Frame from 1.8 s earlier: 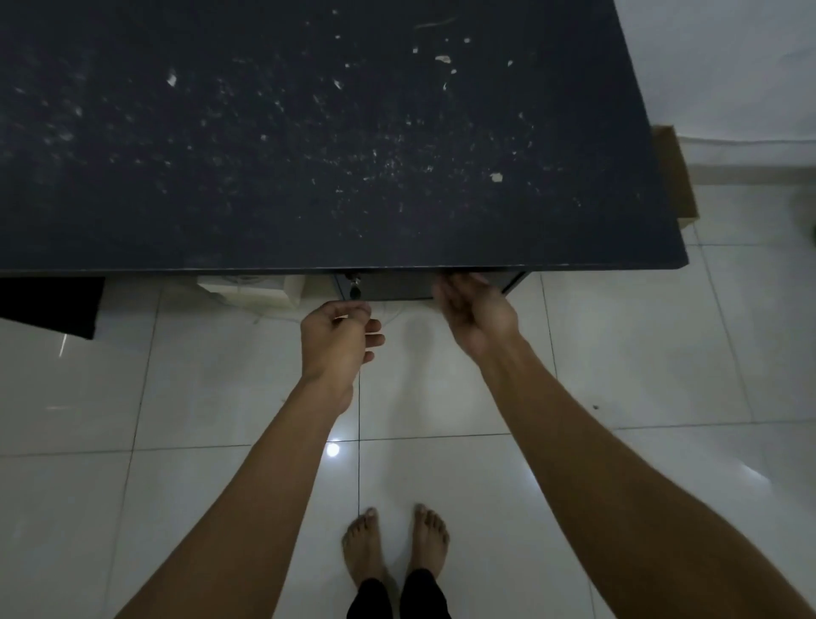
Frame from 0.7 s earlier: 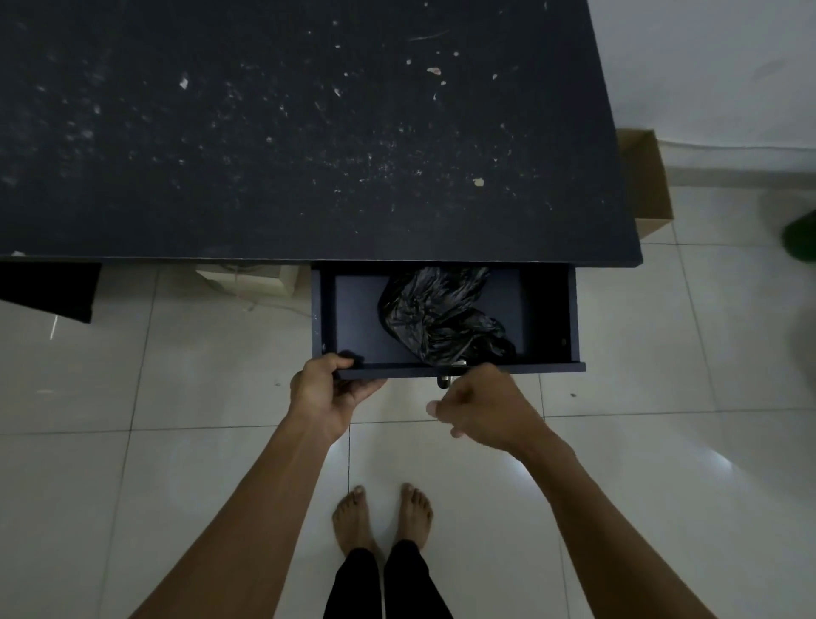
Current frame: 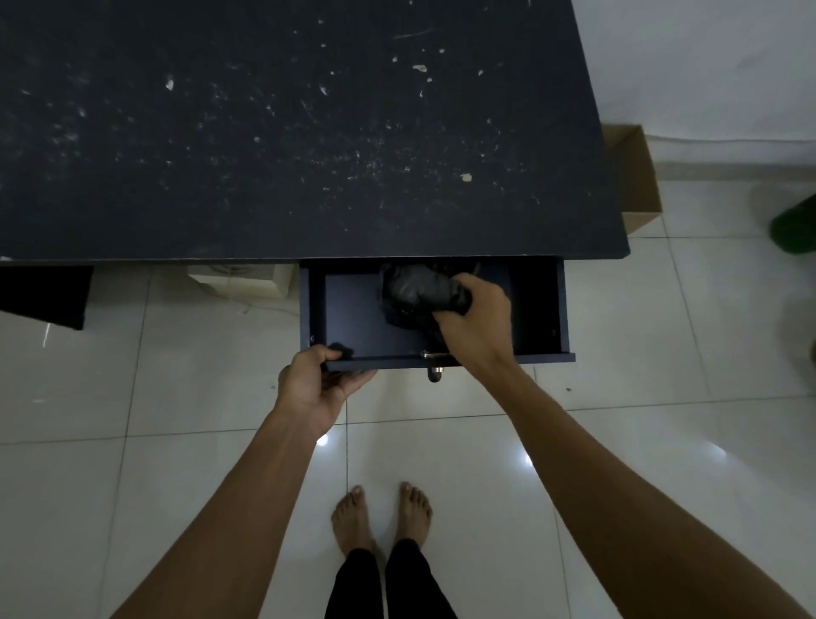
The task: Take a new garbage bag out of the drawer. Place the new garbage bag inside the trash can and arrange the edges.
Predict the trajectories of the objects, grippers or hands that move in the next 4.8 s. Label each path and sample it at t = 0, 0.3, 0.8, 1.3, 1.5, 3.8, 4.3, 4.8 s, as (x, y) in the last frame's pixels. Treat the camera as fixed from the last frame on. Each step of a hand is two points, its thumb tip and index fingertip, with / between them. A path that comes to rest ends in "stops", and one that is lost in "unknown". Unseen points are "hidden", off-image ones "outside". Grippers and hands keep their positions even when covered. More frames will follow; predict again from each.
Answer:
dark desk drawer: (436, 316) (435, 314) (440, 294) hidden hidden hidden hidden hidden
black plastic garbage bag: (423, 296) (473, 400) (484, 358) (469, 277) (467, 269) hidden hidden hidden
left hand: (345, 355)/(343, 344) (343, 351)/(341, 342) (344, 308)/(343, 299) (291, 261)/(332, 239) (305, 226)/(322, 201) unknown
right hand: (447, 312)/(440, 307) (492, 413)/(487, 415) (513, 335)/(502, 316) (509, 251)/(497, 230) (510, 236)/(504, 216) unknown

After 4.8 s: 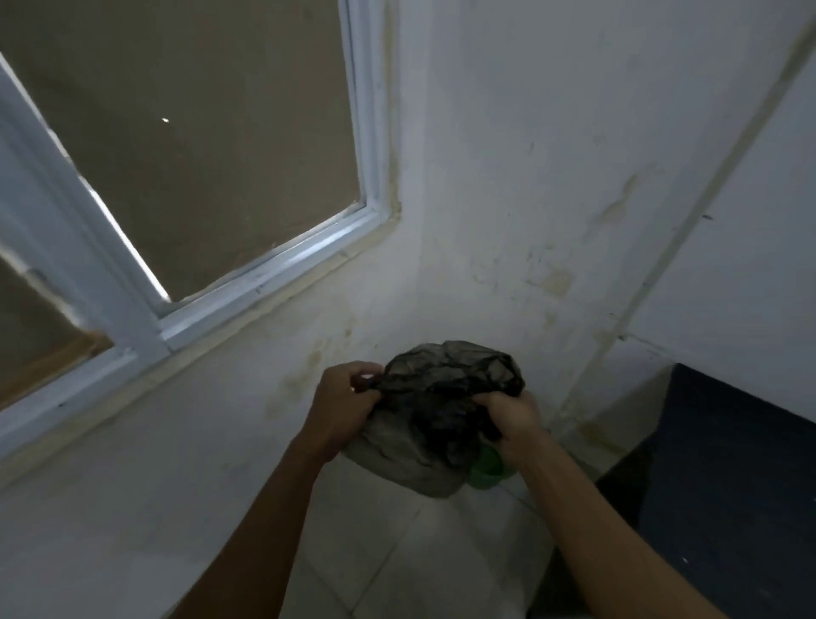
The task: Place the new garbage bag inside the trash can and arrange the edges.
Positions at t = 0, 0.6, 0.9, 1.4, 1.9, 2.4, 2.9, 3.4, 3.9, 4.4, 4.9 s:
black plastic garbage bag: (436, 411) (483, 336) (499, 351) (492, 379) (491, 419) (498, 440) (491, 431) (494, 418) (491, 430) (504, 437) (490, 440)
left hand: (374, 394)/(383, 372) (454, 325)/(451, 301) (458, 340)/(464, 347) (464, 360)/(453, 356) (469, 414)/(466, 410) (479, 421)/(483, 410) (461, 422)/(464, 420) (486, 400)/(486, 400) (475, 410)/(481, 414) (466, 432)/(468, 437) (475, 414)/(485, 417)
right hand: (467, 401)/(470, 386) (522, 331)/(522, 338) (520, 329)/(528, 358) (530, 388)/(526, 397) (524, 422)/(518, 428) (510, 427)/(517, 440) (514, 437)/(509, 427) (523, 424)/(522, 413) (531, 444)/(538, 432) (541, 433)/(542, 429) (525, 442)/(529, 438)

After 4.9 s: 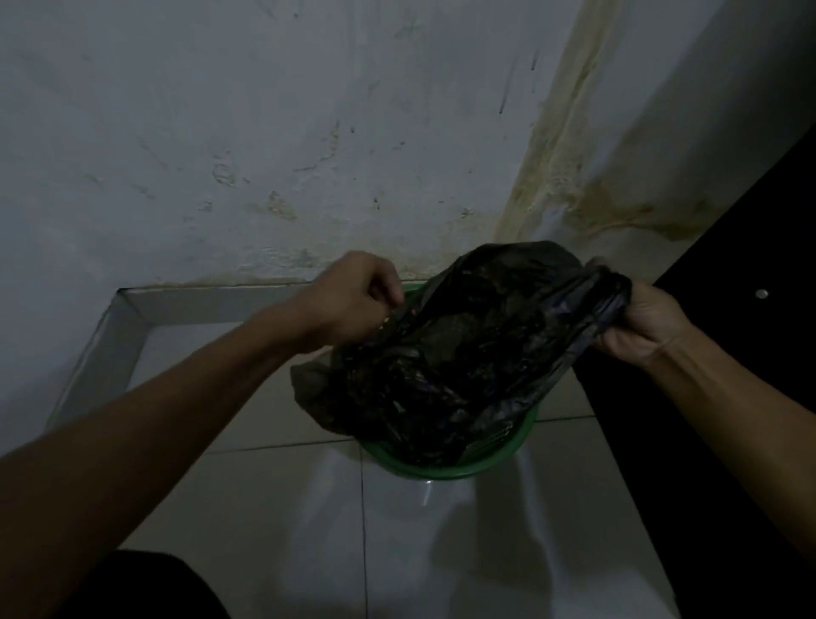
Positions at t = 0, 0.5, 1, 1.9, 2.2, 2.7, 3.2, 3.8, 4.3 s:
black plastic garbage bag: (459, 354) (453, 367) (441, 373) (443, 346) (431, 359) (420, 367) (419, 349) (432, 349) (430, 353)
left hand: (370, 315)/(401, 306) (369, 309)/(379, 311) (368, 315)/(373, 330) (359, 296)/(362, 309) (372, 324)/(356, 339) (316, 394)/(314, 397) (321, 367)/(327, 365) (339, 398)/(333, 406) (321, 363)/(310, 372)
right hand: (583, 280)/(553, 272) (572, 359)/(564, 347) (555, 321)/(544, 332) (537, 352)/(536, 355) (525, 349)/(519, 360) (483, 384)/(480, 375) (491, 357)/(510, 329) (515, 403)/(494, 366) (525, 370)/(533, 363)

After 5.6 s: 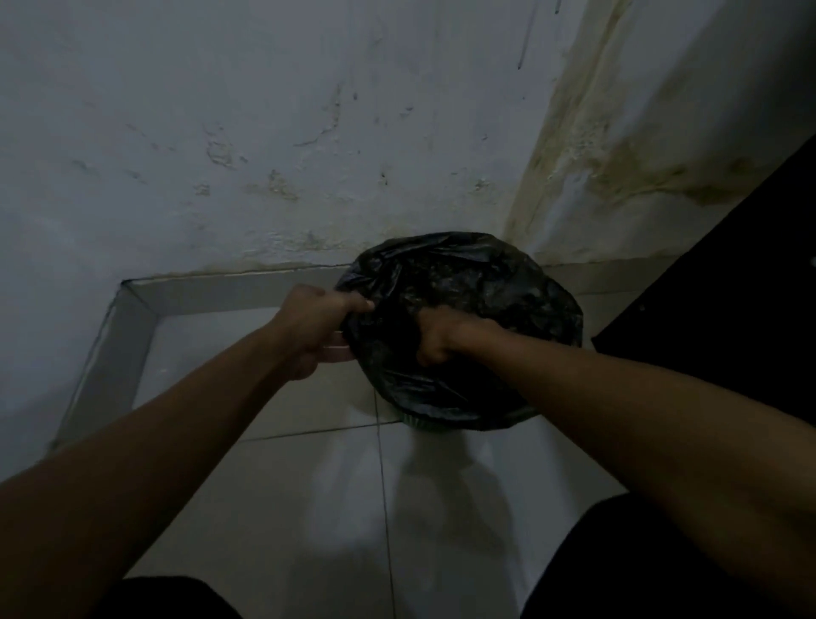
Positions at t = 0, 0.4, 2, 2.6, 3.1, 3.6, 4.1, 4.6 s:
black plastic garbage bag: (462, 319) (466, 325) (466, 326) (449, 336) (444, 340) (434, 343) (445, 292) (424, 290)
green mesh trash can: (449, 370) (446, 328) (449, 338) (451, 356) (453, 353) (443, 361) (450, 339) (436, 337)
left hand: (375, 305)/(358, 303) (377, 333)/(352, 309) (386, 353)/(355, 305) (381, 248)/(377, 234) (379, 281)/(373, 266) (359, 282)/(358, 273) (382, 261)/(382, 260) (443, 369)/(441, 363)
right hand: (422, 358)/(419, 327) (404, 384)/(411, 353) (431, 372)/(433, 366) (502, 284)/(492, 255) (526, 285)/(529, 303) (524, 303)/(508, 313) (499, 311)/(491, 314) (473, 342)/(467, 335)

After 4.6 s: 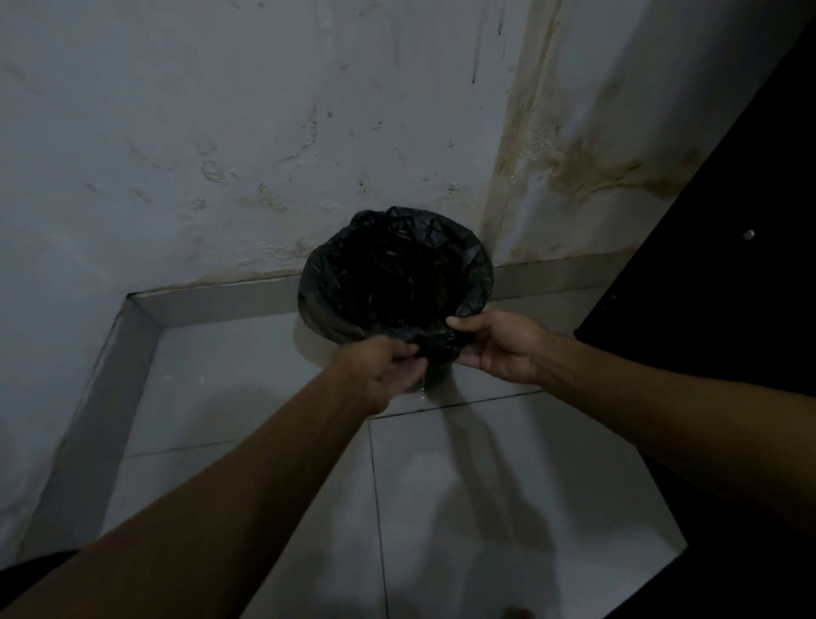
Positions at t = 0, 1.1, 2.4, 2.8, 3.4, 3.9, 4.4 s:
green mesh trash can: (403, 316) (398, 327) (395, 322) (391, 318) (400, 317) (406, 329) (405, 334)
left hand: (417, 353)/(417, 348) (336, 309)/(354, 305) (365, 325)/(345, 326) (355, 323)/(334, 326) (356, 301)/(341, 343) (382, 331)/(381, 333) (357, 323)/(366, 326)
right hand: (445, 327)/(439, 320) (437, 334)/(432, 325) (459, 338)/(448, 348) (457, 325)/(426, 331) (420, 318)/(418, 323) (447, 308)/(435, 320) (441, 322)/(438, 317)

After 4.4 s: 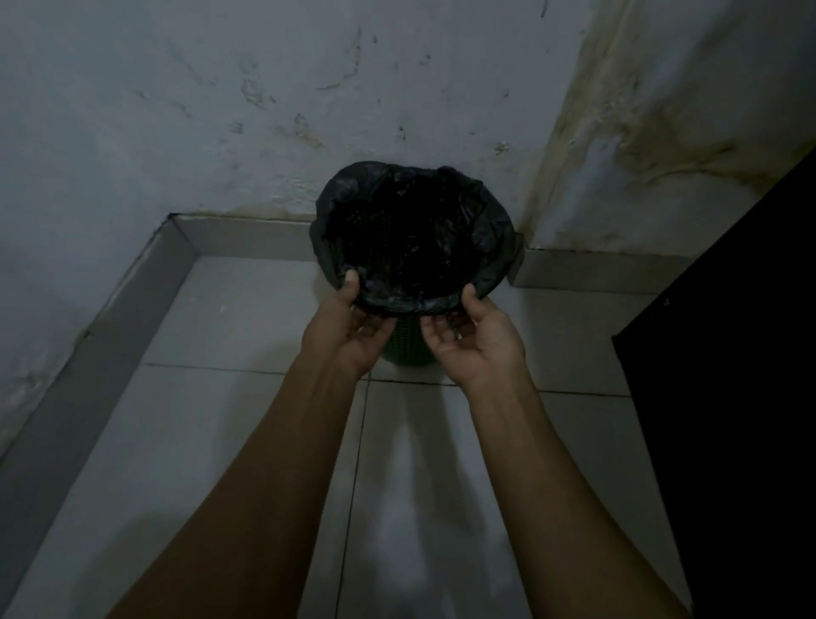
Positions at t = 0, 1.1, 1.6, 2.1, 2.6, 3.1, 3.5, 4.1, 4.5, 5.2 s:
black plastic garbage bag: (413, 237) (428, 249) (426, 254) (430, 263) (428, 265) (435, 266) (442, 270) stops
green mesh trash can: (412, 291) (426, 294) (422, 309) (426, 316) (424, 319) (423, 319) (431, 315) (437, 315) stops
left hand: (363, 269)/(375, 276) (395, 302)/(406, 311) (368, 300)/(375, 306) (353, 300)/(360, 302) (349, 300)/(345, 308) (330, 283)/(344, 287) (374, 325)/(395, 339) (411, 316)/(414, 320) (401, 316)/(405, 317) (402, 314)/(406, 321)
right hand: (453, 286)/(451, 280) (419, 311)/(422, 309) (496, 294)/(477, 302) (495, 315)/(488, 320) (512, 293)/(505, 312) (468, 313)/(471, 314) (433, 321)/(439, 333) (501, 308)/(482, 312) (494, 329)/(489, 332) (514, 313)/(512, 312)

